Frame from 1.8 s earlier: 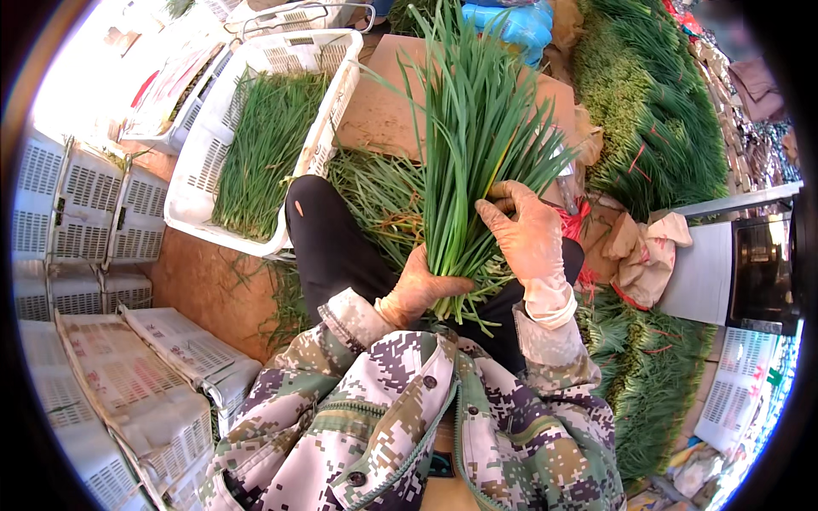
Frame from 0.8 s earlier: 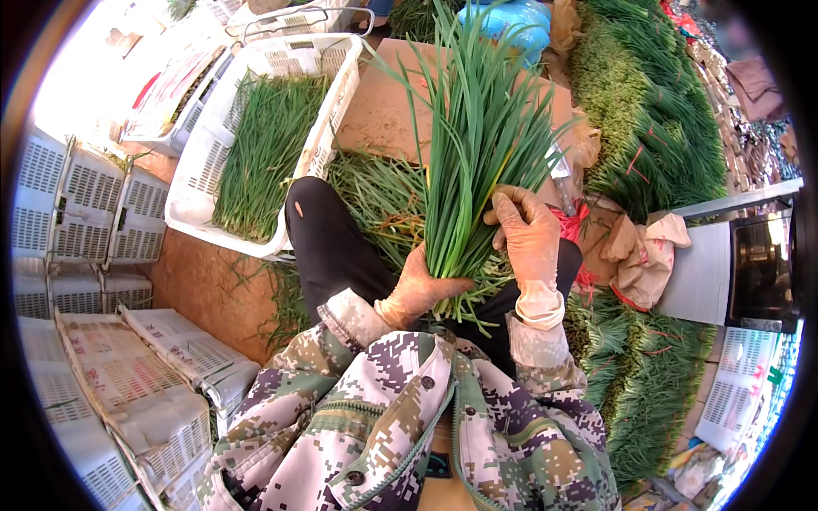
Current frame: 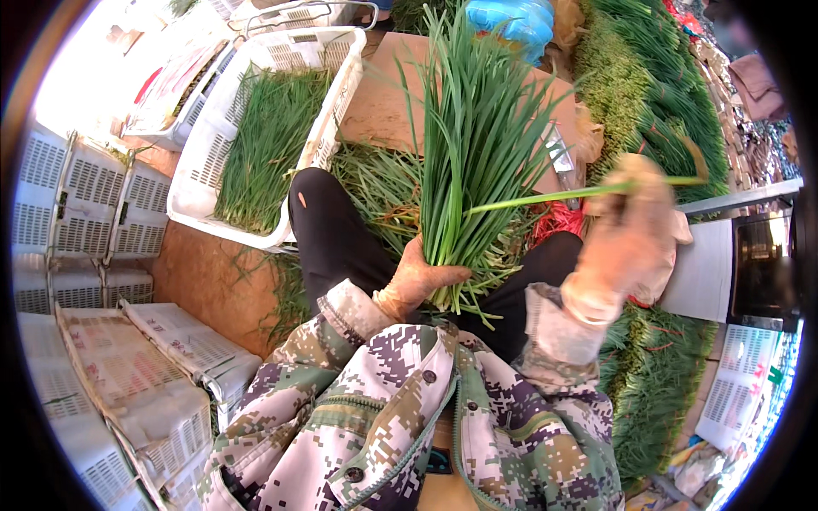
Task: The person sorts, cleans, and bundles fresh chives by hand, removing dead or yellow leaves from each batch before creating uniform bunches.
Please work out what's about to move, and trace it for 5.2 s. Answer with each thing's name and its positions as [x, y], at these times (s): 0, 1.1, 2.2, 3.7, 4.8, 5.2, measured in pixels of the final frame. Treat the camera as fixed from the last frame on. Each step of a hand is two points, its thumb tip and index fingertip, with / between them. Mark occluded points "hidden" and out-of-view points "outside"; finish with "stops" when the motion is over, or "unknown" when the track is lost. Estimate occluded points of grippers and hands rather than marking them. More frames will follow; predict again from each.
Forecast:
bunch of green chives: [470, 160] [463, 116] [495, 91] [494, 90] [491, 88] [497, 85]
left hand: [468, 273]/[465, 240] [448, 259]/[451, 218] [492, 122]/[462, 129] [473, 98]/[444, 72] [492, 122]/[461, 90] [489, 115]/[460, 80]
right hand: [645, 178]/[629, 161] [430, 214]/[452, 173] [499, 117]/[518, 117] [527, 108]/[539, 102] [543, 56]/[535, 54] [542, 63]/[530, 68]

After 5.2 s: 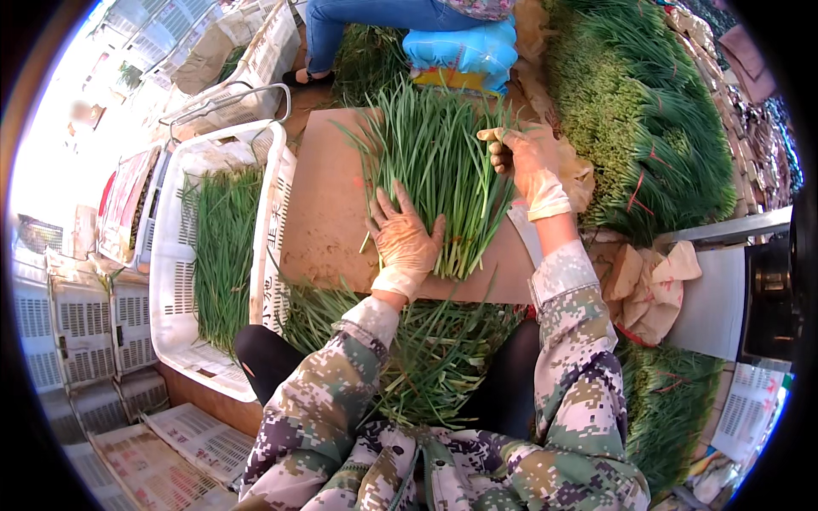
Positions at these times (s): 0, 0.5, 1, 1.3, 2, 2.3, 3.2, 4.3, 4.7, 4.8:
left hand: [439, 219]/[394, 184] [472, 230]/[441, 214] [474, 236]/[449, 232] [474, 239]/[451, 230] [460, 225]/[447, 225] [462, 225]/[448, 224] [465, 228]/[452, 227] [439, 215]/[419, 181] stops
right hand: [499, 130]/[484, 138] [477, 174]/[459, 191] [464, 167]/[445, 180] [455, 172]/[438, 183] [488, 267]/[495, 252] [470, 245]/[481, 231] [477, 304]/[486, 294] [440, 148]/[445, 130] [455, 126]/[453, 129] [465, 106]/[461, 107]

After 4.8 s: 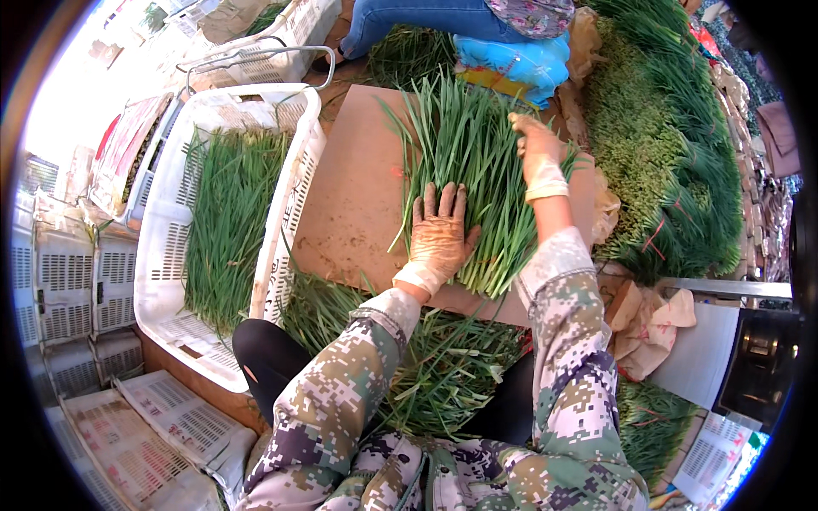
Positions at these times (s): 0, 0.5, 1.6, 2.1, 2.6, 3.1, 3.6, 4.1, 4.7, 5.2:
bunch of green chives: hidden hidden hidden hidden hidden hidden [227, 272] [236, 272] [245, 258] [243, 263]
right hand: [519, 118]/[514, 117] [483, 148]/[479, 148] [522, 326]/[511, 305] [490, 374]/[488, 356] [346, 354]/[338, 338] [248, 254]/[244, 246] stops

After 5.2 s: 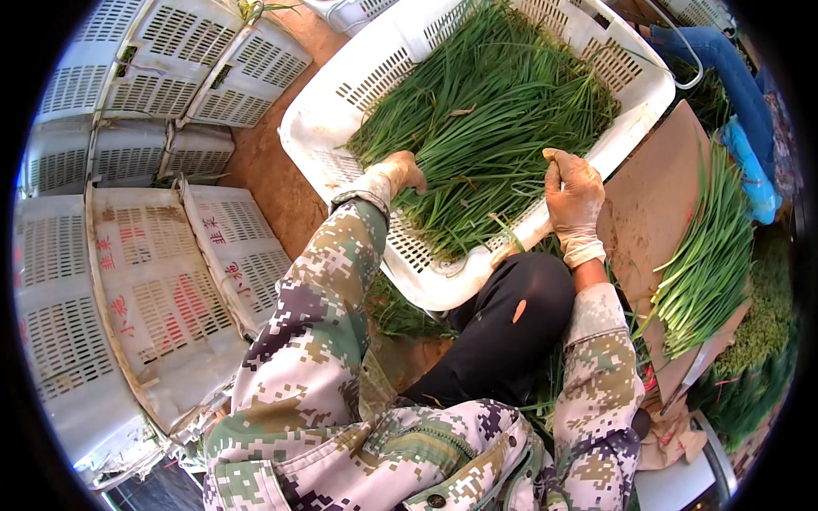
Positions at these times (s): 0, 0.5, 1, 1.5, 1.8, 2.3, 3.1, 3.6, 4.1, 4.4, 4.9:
bunch of green chives: [470, 143] [463, 153] [467, 152] [458, 127] [450, 100] [428, 92] [701, 123] hidden [683, 129] [639, 125] [559, 243]
left hand: [420, 192]/[406, 175] [427, 217]/[412, 182] [416, 205]/[408, 182] [388, 186]/[384, 167] [402, 184]/[405, 159] [405, 182]/[412, 159] [532, 247]/[532, 186] [657, 299]/[695, 227] [659, 249]/[676, 187] [675, 157]/[663, 139] [589, 142]/[582, 172]
right hand: [553, 164]/[550, 152] [552, 163]/[551, 153] [549, 163]/[548, 152] [548, 160]/[546, 151] [552, 162]/[550, 154] [546, 162]/[546, 152] [608, 224]/[592, 161] unknown

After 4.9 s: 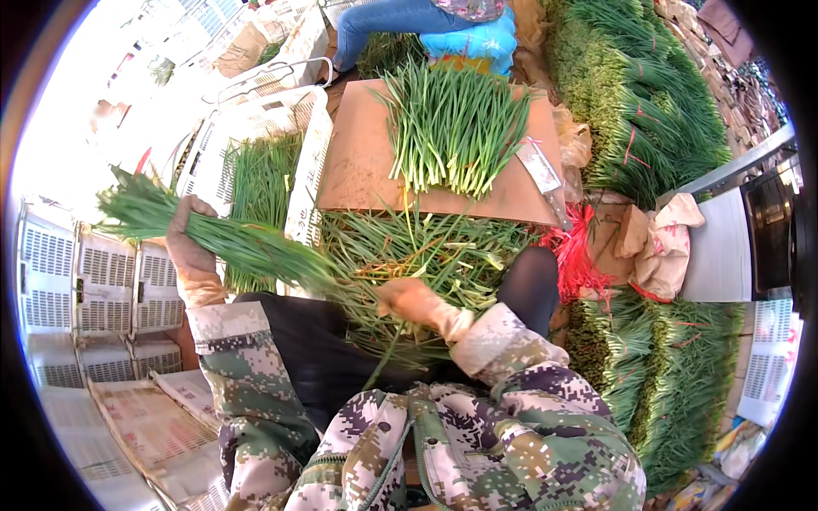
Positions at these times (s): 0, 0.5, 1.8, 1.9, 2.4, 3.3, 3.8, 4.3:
bunch of green chives: [217, 234] [218, 209] stops
left hand: [176, 204]/[184, 211] [200, 182]/[207, 183] [209, 179]/[214, 181] [209, 180]/[214, 181] [209, 181]/[215, 182] [208, 181]/[214, 180] stops
right hand: [374, 297]/[374, 306] [456, 193]/[459, 184] [475, 160]/[479, 160] [479, 156]/[483, 156] [482, 152]/[485, 153] [473, 140]/[468, 144] [477, 174]/[490, 173] [495, 175]/[490, 183]

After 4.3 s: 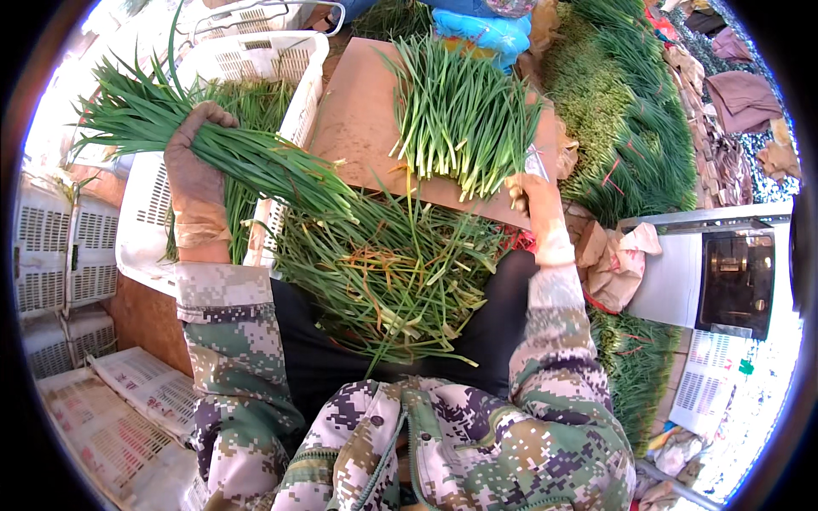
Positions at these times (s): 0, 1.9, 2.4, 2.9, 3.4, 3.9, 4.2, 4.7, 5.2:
bunch of green chives: [215, 144] [202, 176] [250, 200] [287, 198] [282, 172] [293, 160] [280, 169] [265, 156] [270, 159]
left hand: [205, 110]/[213, 110] [166, 148]/[173, 138] [206, 166]/[214, 133] [250, 148]/[260, 135] [224, 132]/[235, 117] [220, 135]/[228, 115] [224, 142]/[229, 123] [193, 138]/[207, 120] [190, 140]/[204, 120]
right hand: [517, 182]/[509, 188] [444, 259]/[444, 227] [333, 217]/[328, 180] [389, 187]/[393, 179] [561, 190]/[531, 164] [391, 179]/[396, 163] [395, 180]/[383, 182] [514, 298]/[506, 300] [423, 178]/[424, 161]

